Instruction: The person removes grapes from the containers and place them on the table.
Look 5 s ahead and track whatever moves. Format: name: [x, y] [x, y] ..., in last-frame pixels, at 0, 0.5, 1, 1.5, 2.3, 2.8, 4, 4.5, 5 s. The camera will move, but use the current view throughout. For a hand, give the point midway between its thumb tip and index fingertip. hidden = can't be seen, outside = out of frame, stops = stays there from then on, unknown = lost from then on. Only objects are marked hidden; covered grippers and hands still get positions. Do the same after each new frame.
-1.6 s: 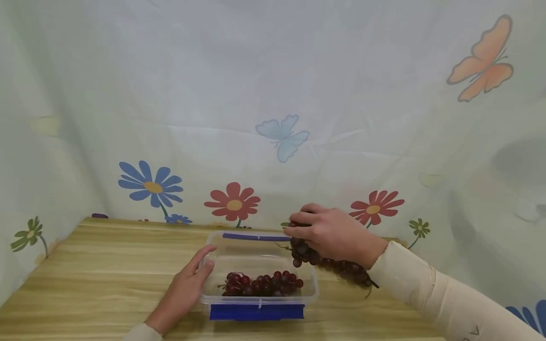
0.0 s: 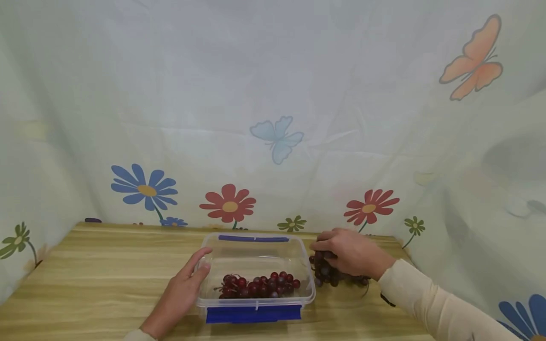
dark purple grape bunch: [334, 271] [338, 280] [326, 272] [334, 278] [336, 289] stops
right hand: [311, 252] [317, 257] [307, 252] [328, 281] [332, 303] [329, 299] [284, 274] [253, 270] [247, 287]

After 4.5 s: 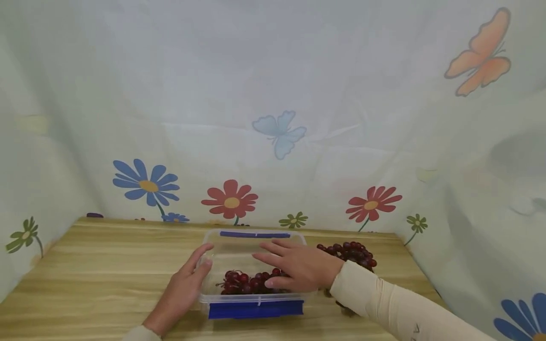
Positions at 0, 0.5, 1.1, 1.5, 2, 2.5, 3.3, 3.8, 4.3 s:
red grape bunch: [257, 282] [254, 284] [254, 284] [258, 281] [264, 276] [267, 272] [282, 293] [308, 293] [354, 288]
right hand: [255, 266] [249, 284] [255, 287] [254, 286] [257, 279] [264, 272] [282, 277] [311, 279] [350, 283]

